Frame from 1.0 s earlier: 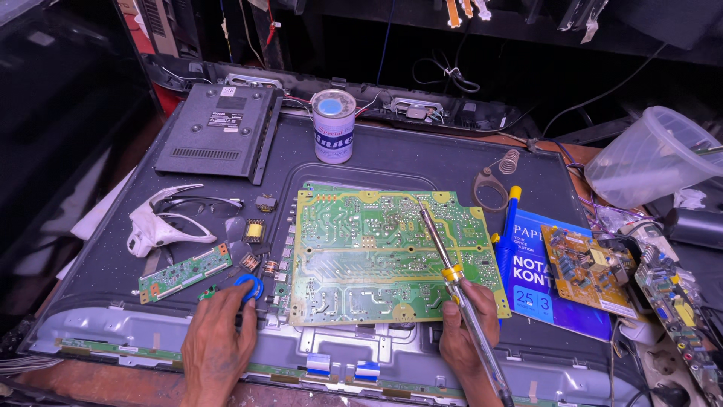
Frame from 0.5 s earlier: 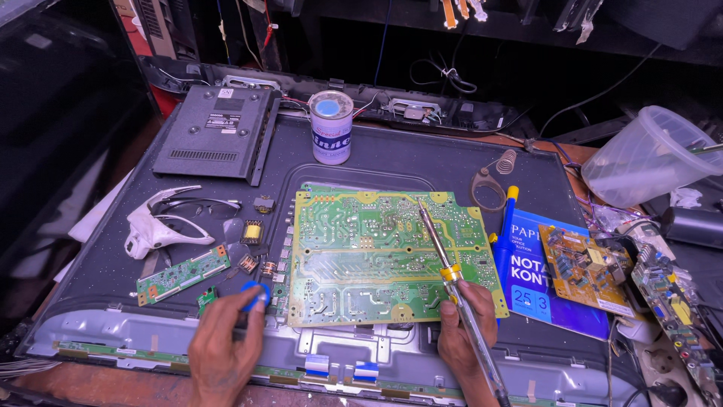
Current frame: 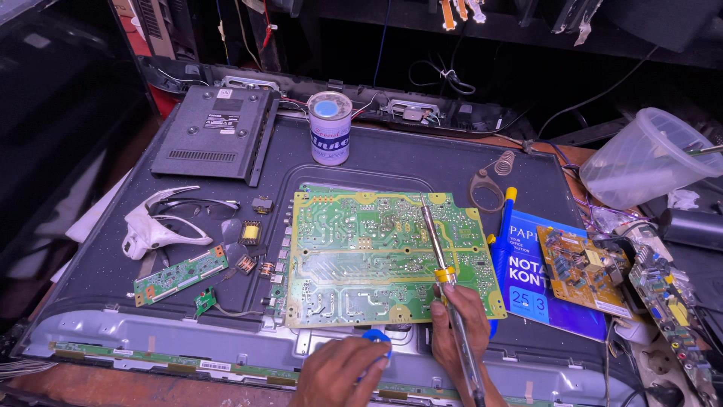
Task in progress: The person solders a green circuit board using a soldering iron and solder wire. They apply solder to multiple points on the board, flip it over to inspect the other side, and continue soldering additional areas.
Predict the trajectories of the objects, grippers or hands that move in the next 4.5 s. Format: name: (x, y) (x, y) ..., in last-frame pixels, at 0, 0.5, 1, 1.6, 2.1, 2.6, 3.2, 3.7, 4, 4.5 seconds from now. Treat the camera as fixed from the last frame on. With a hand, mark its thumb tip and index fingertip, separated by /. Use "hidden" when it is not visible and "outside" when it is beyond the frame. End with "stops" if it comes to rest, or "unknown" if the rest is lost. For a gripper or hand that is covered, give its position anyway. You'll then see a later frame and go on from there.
soldering iron: (450, 292) (436, 296) (441, 295) (453, 294) (458, 292) (452, 293) (470, 290) (468, 290) (460, 291) (451, 293)
blue solder wire spool: (376, 341) (401, 337) (394, 331) (375, 351) (362, 333) (310, 325) (241, 279) stops
left hand: (384, 360)/(386, 347) (405, 354)/(410, 342) (402, 344)/(404, 326) (397, 343)/(394, 331) (378, 343)/(370, 317) (328, 339)/(312, 315) (263, 296)/(244, 272) (276, 299)/(250, 271) (331, 337)/(313, 312) (411, 385)/(392, 380)
right hand: (435, 305)/(447, 290) (423, 315)/(426, 297) (425, 312)/(426, 301) (437, 312)/(444, 301) (445, 311)/(450, 296) (439, 312)/(443, 297) (455, 305)/(461, 291) (453, 305)/(459, 290) (447, 308)/(451, 292) (438, 313)/(444, 298)

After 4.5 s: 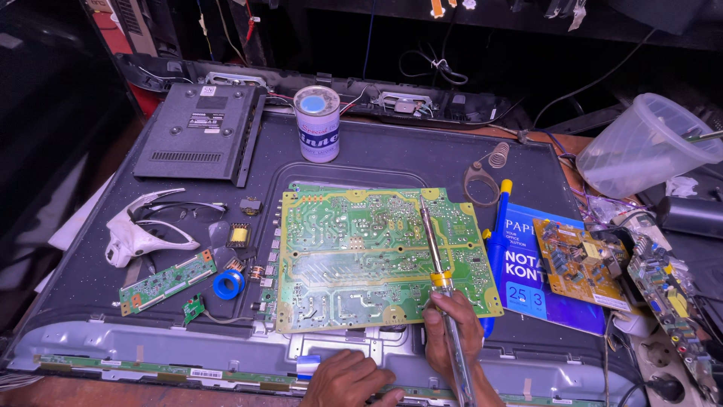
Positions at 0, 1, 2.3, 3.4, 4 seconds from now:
soldering iron: (444, 293) (473, 282) (504, 280) (480, 282) (467, 293)
large green circuit board: (383, 259) (383, 259) (378, 259) (382, 249) (364, 248)
left hand: (404, 388)/(385, 382) (402, 377)/(393, 365) (385, 343)/(379, 318) (385, 306)/(382, 306) (379, 329)/(391, 326)
right hand: (431, 313)/(436, 298) (462, 300)/(471, 282) (490, 293)/(501, 273) (455, 298)/(464, 282) (417, 340)/(451, 306)

